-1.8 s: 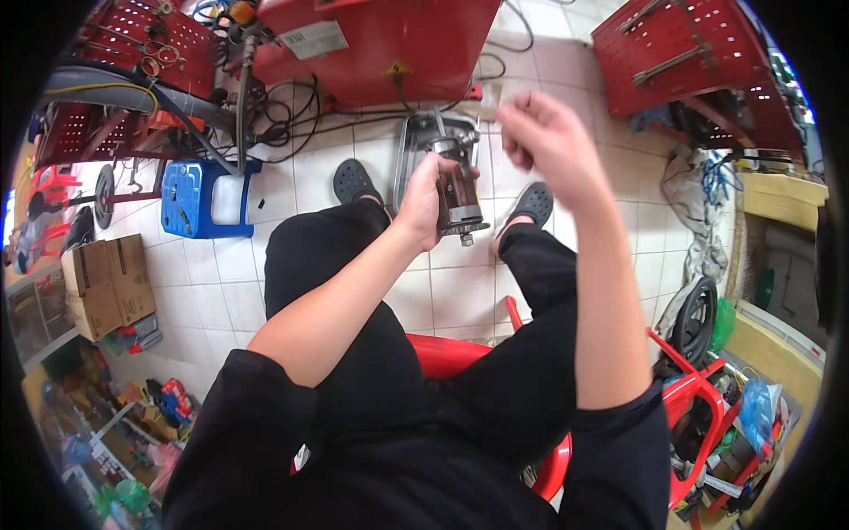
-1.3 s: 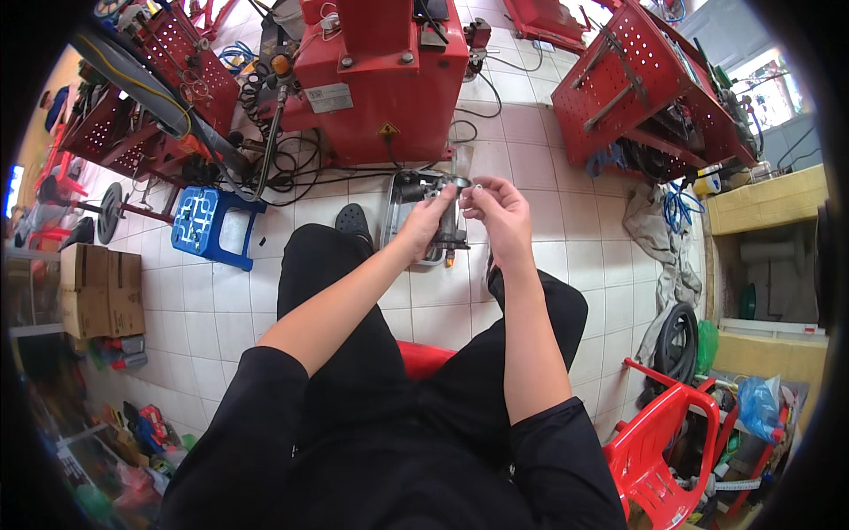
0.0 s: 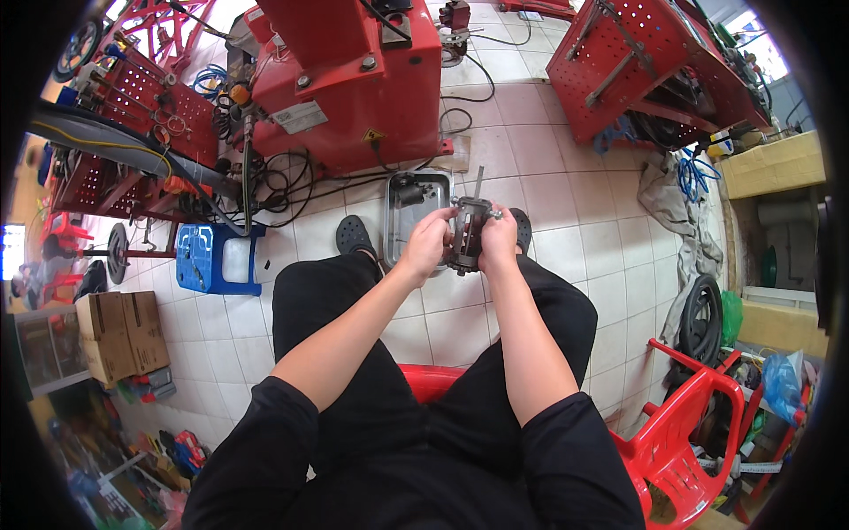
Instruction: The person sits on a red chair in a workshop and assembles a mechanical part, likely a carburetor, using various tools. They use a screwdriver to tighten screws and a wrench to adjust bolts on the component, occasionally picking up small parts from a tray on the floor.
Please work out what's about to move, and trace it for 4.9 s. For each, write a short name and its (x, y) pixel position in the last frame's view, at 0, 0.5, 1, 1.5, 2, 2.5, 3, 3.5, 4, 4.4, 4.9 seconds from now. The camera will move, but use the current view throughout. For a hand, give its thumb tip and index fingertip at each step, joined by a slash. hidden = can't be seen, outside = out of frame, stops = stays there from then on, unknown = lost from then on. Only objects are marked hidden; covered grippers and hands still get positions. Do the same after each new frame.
metal puller assembly with sprocket and threaded rod: (468, 233) (477, 228) (472, 229) (470, 231) (466, 233) (468, 232) (468, 234) (468, 234) (468, 229) (447, 218) (450, 217)
small silver bolt: hidden (430, 201) (441, 209) (442, 199) (442, 195) (451, 203) (437, 213) (425, 213) (432, 223) (420, 218) (420, 220)
left hand: (447, 224)/(458, 215) (435, 201)/(433, 193) (435, 198)/(443, 192) (438, 199)/(446, 191) (443, 198)/(434, 189) (452, 210)/(443, 200) (448, 208)/(445, 207) (440, 208)/(441, 209) (465, 225)/(438, 222) (449, 215)/(425, 216) (451, 216)/(425, 216)
right hand: (489, 205)/(481, 203) (495, 213)/(487, 202) (490, 212)/(483, 200) (490, 207)/(482, 199) (490, 203)/(480, 200) (496, 199)/(485, 200) (496, 198)/(486, 203) (494, 197)/(485, 203) (488, 198)/(481, 199) (469, 196)/(466, 203) (463, 200)/(461, 205)

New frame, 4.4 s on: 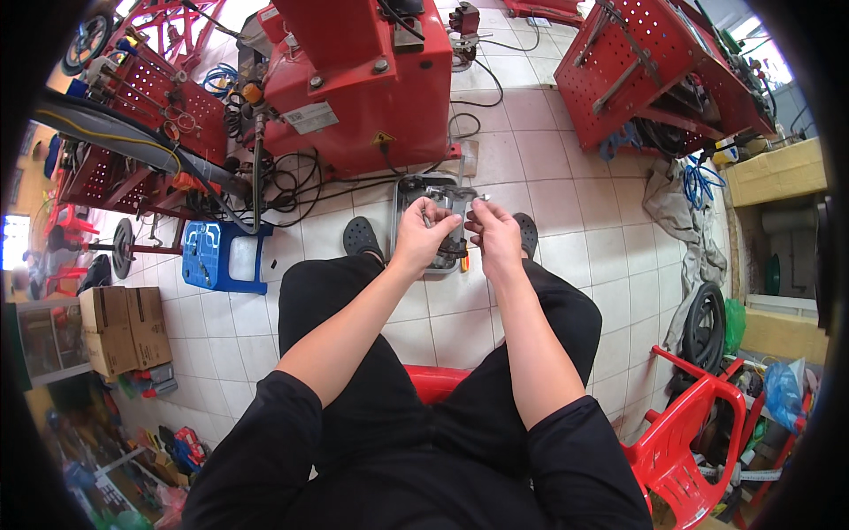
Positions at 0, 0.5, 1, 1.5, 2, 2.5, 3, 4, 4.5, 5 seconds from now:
metal puller assembly with sprocket and threaded rod: (455, 220) (457, 220) (458, 217) (458, 215) (458, 214) (458, 213) (459, 213) (470, 208) (468, 207) (466, 198)
small silver bolt: (428, 220) (428, 221) (429, 222) (427, 220) (428, 221) (431, 221) (436, 221) (456, 212) (463, 208) (468, 209)
left hand: (457, 217)/(433, 218) (458, 218)/(433, 218) (459, 220)/(435, 220) (458, 218)/(434, 218) (459, 217)/(433, 216) (459, 218)/(435, 216) (460, 222)/(441, 215) (462, 218)/(459, 208) (460, 219)/(454, 209) (463, 224)/(469, 211)

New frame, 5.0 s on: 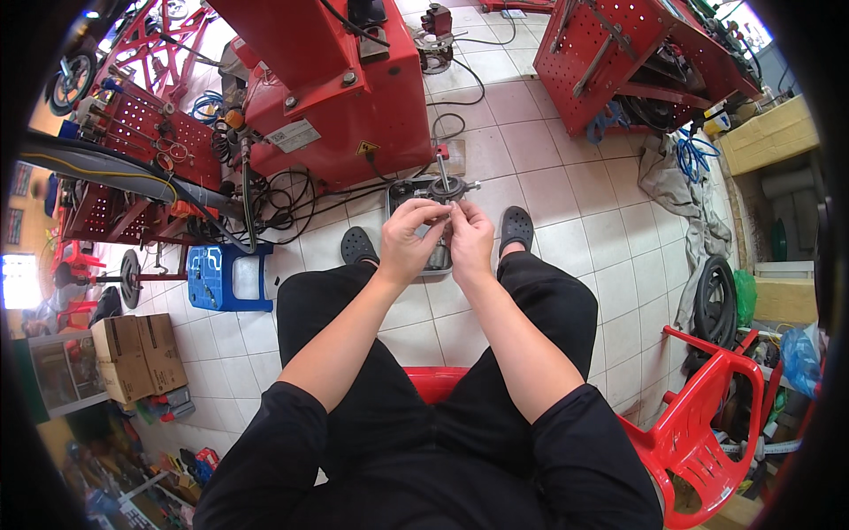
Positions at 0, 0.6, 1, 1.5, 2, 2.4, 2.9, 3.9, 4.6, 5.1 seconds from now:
metal puller assembly with sprocket and threaded rod: (447, 196) (449, 200) (445, 201) (435, 204) (429, 210) (429, 212) (435, 217) (419, 205) (433, 192) (432, 194)
left hand: (444, 223)/(448, 209) (448, 220)/(435, 200) (444, 215)/(441, 204) (430, 212)/(433, 204) (419, 216)/(427, 215) (420, 206)/(429, 205) (427, 208)/(434, 208) (401, 194)/(410, 193) (419, 195)/(430, 189) (419, 193)/(430, 187)
right hand: (454, 201)/(449, 203) (456, 199)/(451, 198) (453, 200)/(445, 201) (441, 205)/(434, 209) (428, 214)/(425, 215) (432, 208)/(430, 210) (438, 208)/(436, 212) (431, 238)/(416, 243) (433, 225)/(419, 218) (428, 231)/(420, 221)

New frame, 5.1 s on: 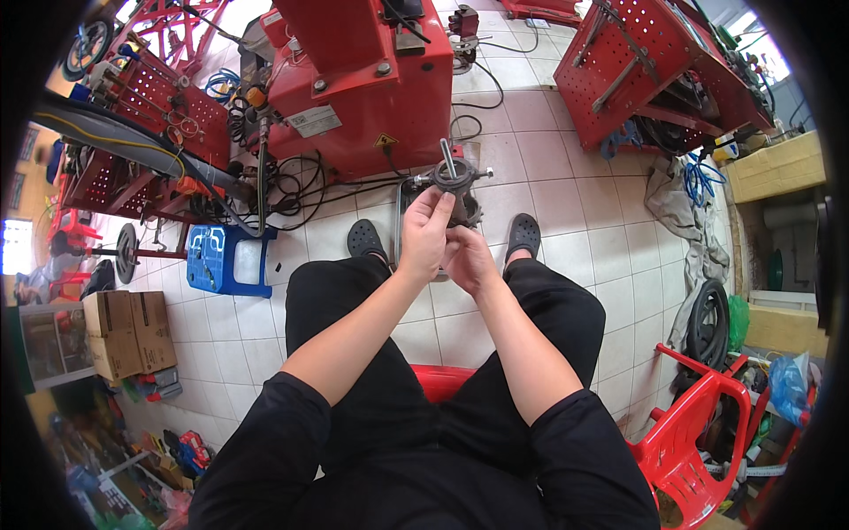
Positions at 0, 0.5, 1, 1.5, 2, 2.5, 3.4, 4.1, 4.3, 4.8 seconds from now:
metal puller assembly with sprocket and threaded rod: (458, 193) (433, 198) (448, 208) (448, 206) (449, 207) (449, 208) (456, 220) (457, 213) (455, 217) (454, 219)
left hand: (447, 191)/(457, 187) (417, 185)/(425, 183) (444, 198)/(448, 199) (446, 199)/(446, 198) (447, 202)/(446, 201) (447, 200)/(446, 199) (454, 207)/(454, 208) (460, 210)/(457, 205) stops
right hand: (448, 230)/(441, 220) (430, 254)/(431, 264) (452, 218)/(455, 218) (454, 216)/(458, 210) (454, 216)/(458, 213) (454, 216)/(461, 228) (467, 207)/(466, 210) (471, 202)/(471, 209) (485, 200)/(476, 203) (485, 199)/(483, 186)

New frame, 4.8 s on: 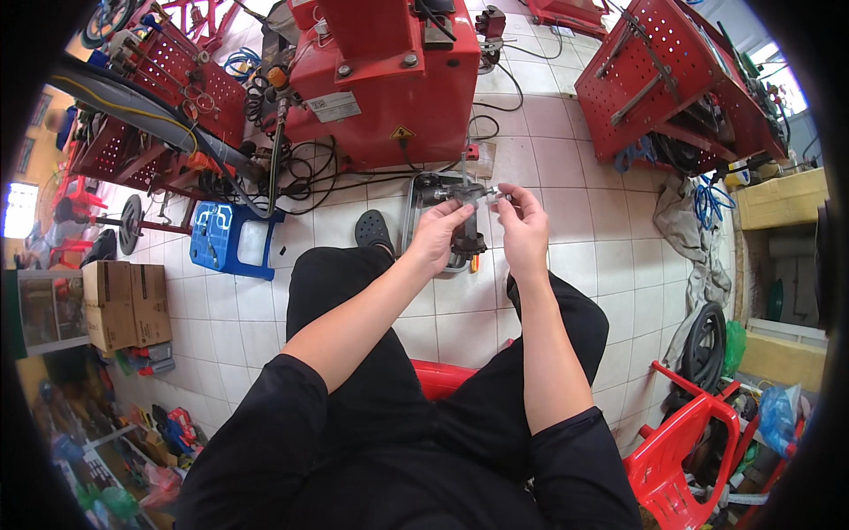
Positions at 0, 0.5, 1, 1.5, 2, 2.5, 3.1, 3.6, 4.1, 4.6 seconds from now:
right hand: (500, 200)/(499, 187) (488, 206)/(494, 196) (485, 208)/(492, 202) (488, 202)/(499, 226) (479, 211)/(486, 204) (482, 210)/(491, 210) (485, 213)/(493, 206) (485, 211)/(494, 206) (482, 213)/(494, 210) (482, 211)/(495, 216)

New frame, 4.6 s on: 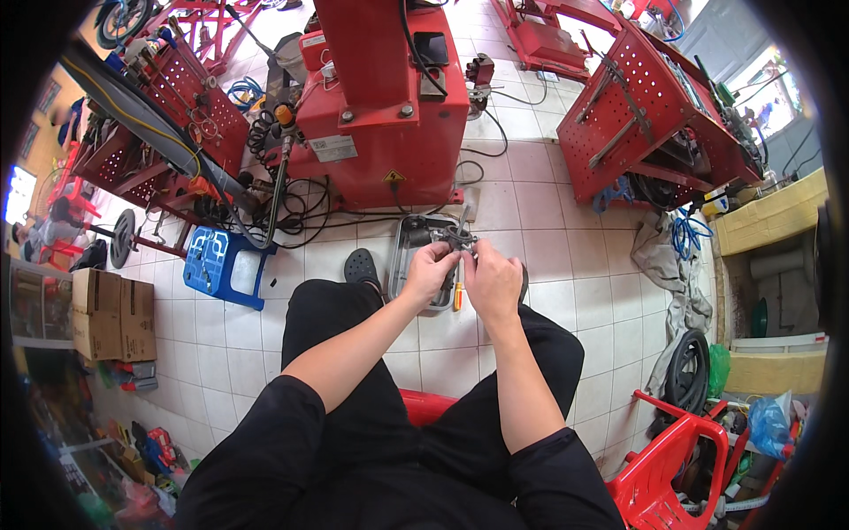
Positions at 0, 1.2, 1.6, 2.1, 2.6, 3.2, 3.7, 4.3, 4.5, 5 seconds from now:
right hand: (466, 251)/(477, 256) (467, 254)/(479, 262) (478, 247)/(476, 268) (470, 254)/(483, 259) (471, 252)/(484, 258) (468, 257)/(482, 259) (468, 256)/(482, 256) (471, 260)/(481, 251) (469, 254)/(473, 239) (473, 255)/(479, 240)

